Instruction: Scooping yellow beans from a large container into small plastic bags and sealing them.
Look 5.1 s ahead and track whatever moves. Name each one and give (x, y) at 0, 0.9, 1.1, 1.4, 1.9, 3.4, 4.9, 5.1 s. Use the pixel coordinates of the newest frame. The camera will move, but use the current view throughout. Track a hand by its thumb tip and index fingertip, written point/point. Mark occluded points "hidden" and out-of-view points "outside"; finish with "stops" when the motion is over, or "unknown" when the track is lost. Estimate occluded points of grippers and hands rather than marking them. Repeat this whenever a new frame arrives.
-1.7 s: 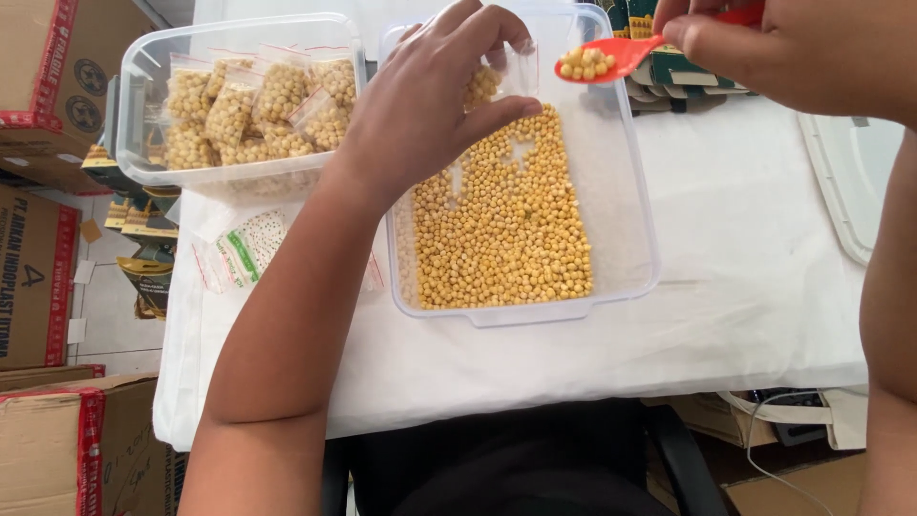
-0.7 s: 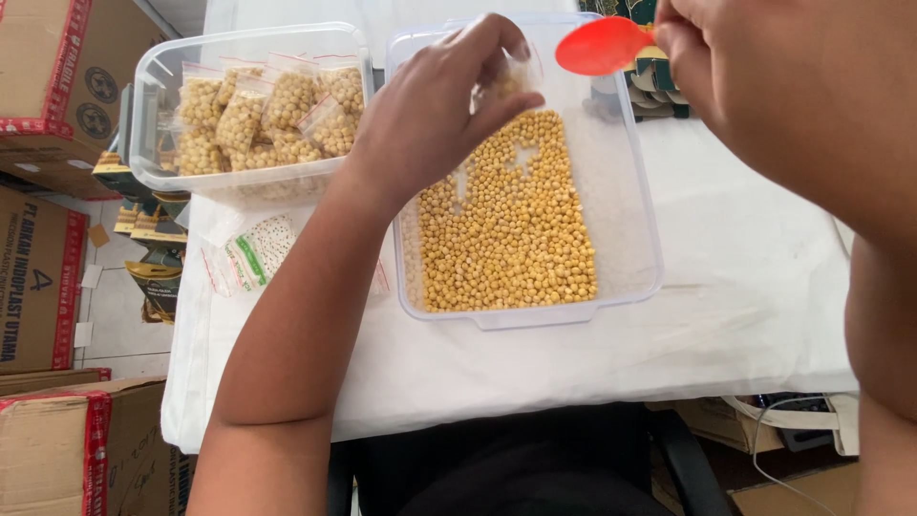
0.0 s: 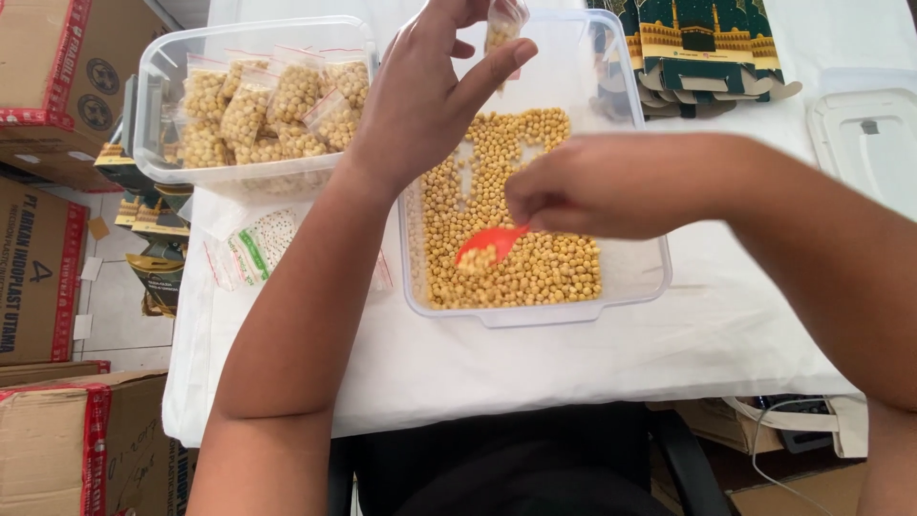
small clear zip bag: (503, 34) (518, 78) (518, 66) (497, 63) (497, 53) (466, 43) (345, 112) (345, 112)
left hand: (526, 47)/(497, 11) (560, 110)/(514, 61) (553, 87)/(506, 54) (546, 70)/(497, 43) (544, 75)/(499, 18) outside/(443, 8) (327, 301)/(324, 308) (336, 306)/(329, 306)

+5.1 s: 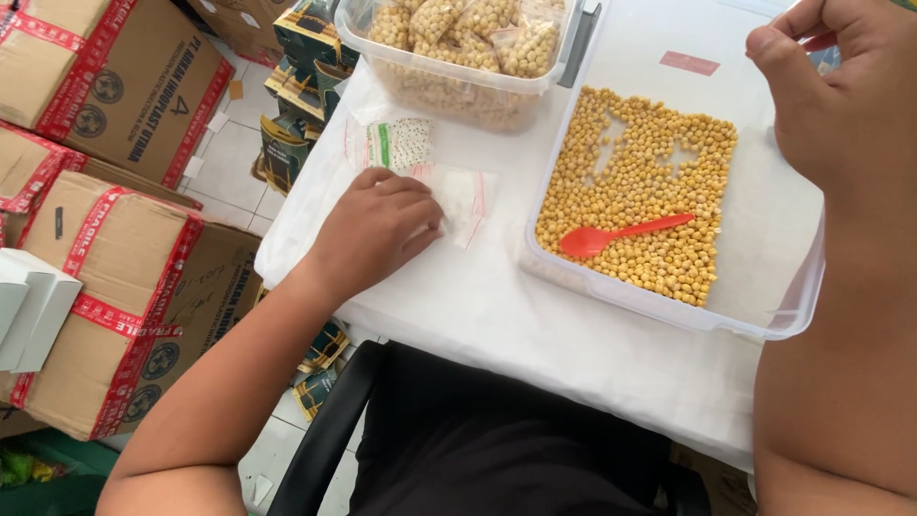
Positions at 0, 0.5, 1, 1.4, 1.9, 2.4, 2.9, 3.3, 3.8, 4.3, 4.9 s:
red plastic spoon: (619, 234) (619, 234) (619, 234) (619, 234) (619, 234) (619, 234) (619, 234) (619, 234) (619, 234) (621, 249) (609, 265)
small clear zip bag: (450, 198) (640, 78) (782, 17) (771, 48) (764, 54) (756, 70) (768, 55) (759, 78) (752, 56) (751, 35) (754, 42)
left hand: (439, 226)/(433, 223) (623, 60)/(616, 47) outside (809, 61)/(728, 67) (779, 39)/(739, 68) (760, 70)/(737, 68) (772, 89)/outside (790, 87)/(792, 49) (802, 92)/(800, 31) (774, 50)/(750, 12) (762, 65)/(735, 27)
right hand: (763, 33)/(768, 55) (737, 66)/(733, 65) (785, 47)/(782, 71) (745, 69)/(757, 97) (768, 50)/(765, 82) (766, 77)/(772, 83) (760, 55)/(789, 53) (748, 58)/(786, 83) (772, 54)/(785, 75) (649, 231)/(643, 243) (631, 255)/(640, 274)

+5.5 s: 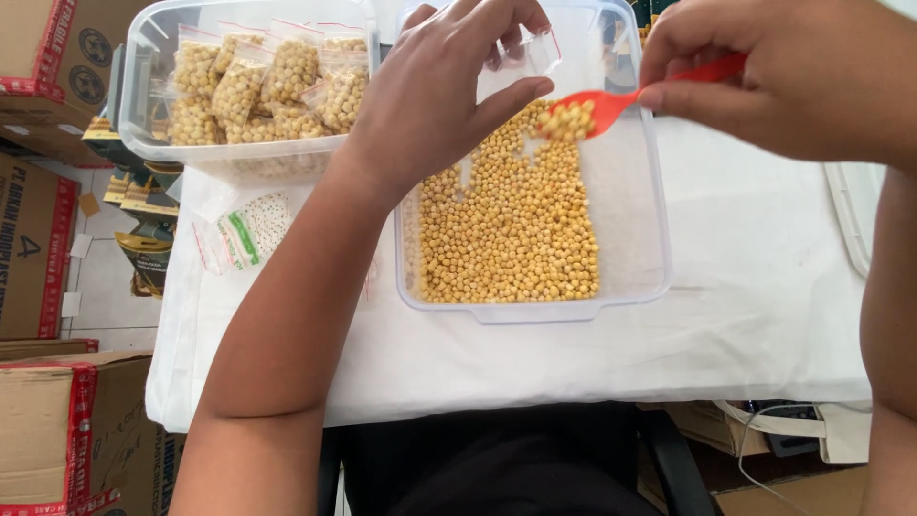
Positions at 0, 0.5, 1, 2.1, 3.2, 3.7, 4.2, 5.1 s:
red plastic spoon: (630, 99) (649, 69) (670, 34) (573, 157) hidden hidden (515, 266) (603, 127)
small clear zip bag: (527, 57) (534, 79) (527, 54) (513, 37) (527, 78) (525, 63) (511, 49) (526, 82)
left hand: (552, 84)/(534, 38) (568, 112)/(547, 58) (551, 74)/(534, 34) (543, 59)/(525, 13) (561, 106)/(537, 54) (547, 61)/(530, 31) (523, 24)/(522, 11) (568, 106)/(535, 53)

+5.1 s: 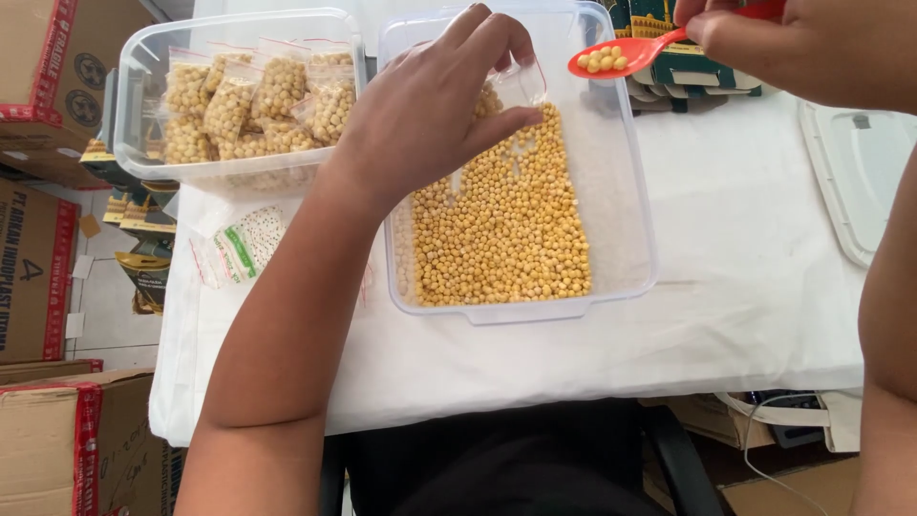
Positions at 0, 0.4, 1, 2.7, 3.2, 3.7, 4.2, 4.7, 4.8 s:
red plastic spoon: (586, 128) (633, 43) (528, 263) hidden hidden hidden (503, 254) stops
small clear zip bag: (507, 90) (505, 84) (500, 70) (506, 65) (504, 89) (503, 82) (494, 81) (499, 68) (501, 65)
left hand: (549, 112)/(515, 62) (539, 108)/(507, 60) (534, 93)/(502, 44) (525, 80)/(510, 45) (537, 103)/(514, 58) (526, 75)/(493, 59) (534, 85)/(490, 49) (515, 45)/(485, 40) (492, 28)/(481, 38)

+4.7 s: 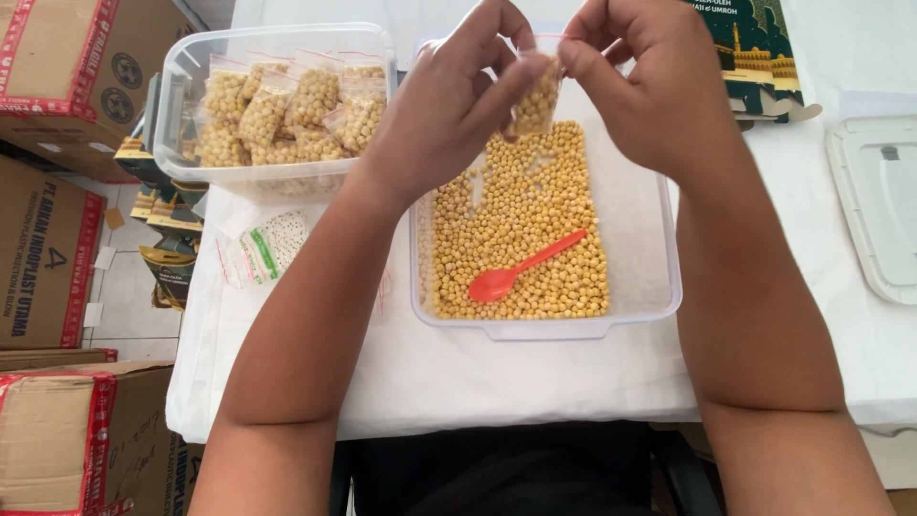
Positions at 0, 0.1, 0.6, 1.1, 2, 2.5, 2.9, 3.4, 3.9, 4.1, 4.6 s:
small clear zip bag: (534, 92) (536, 89) (548, 87) (553, 93) (189, 80) (212, 137) stops
small clear zip bag: hidden hidden hidden hidden hidden hidden (354, 277) (353, 276) (347, 284) (385, 198) (554, 54)
left hand: (552, 71)/(522, 64) (531, 55)/(519, 63) (532, 60)/(517, 67) (538, 69)/(521, 75) (175, 33)/(165, 41) (251, 174)/(225, 120) (354, 311)/(357, 296) (342, 307)/(345, 305) (349, 292)/(342, 286) (383, 207)/(373, 200) (556, 32)/(534, 20)
right hand: (560, 47)/(566, 58) (562, 42)/(566, 53) (552, 48)/(554, 55) (538, 68)/(550, 70) (549, 55)/(559, 57) (551, 55)/(560, 57) (553, 54)/(562, 55) (550, 59)/(558, 58) (547, 59)/(556, 59) (527, 132)/(531, 111) (565, 58)/(566, 77)

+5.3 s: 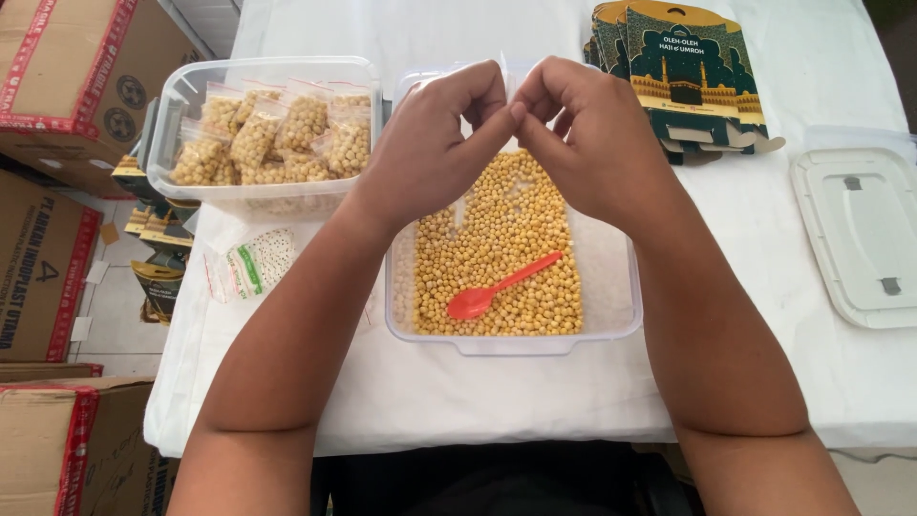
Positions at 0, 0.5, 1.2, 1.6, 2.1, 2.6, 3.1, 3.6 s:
red plastic spoon: (499, 287) (499, 287) (499, 287) (499, 287) (499, 287) (499, 287) (490, 239) (483, 304)
small clear zip bag: (510, 100) (518, 102) (524, 122) (533, 118) (536, 130) (498, 93) (500, 100) (509, 102)
left hand: (515, 109)/(481, 132) (512, 97)/(490, 125) (519, 127)/(506, 134) (536, 126)/(540, 86) (546, 145)/(543, 106) (529, 112)/(513, 77) (523, 125)/(510, 75) (525, 124)/(494, 102)
right hand: (511, 113)/(516, 126) (514, 117)/(517, 130) (520, 135)/(529, 143) (531, 120)/(536, 134) (516, 120)/(543, 147) (515, 250)/(535, 267) (529, 240)/(515, 243) (519, 285)/(523, 303)

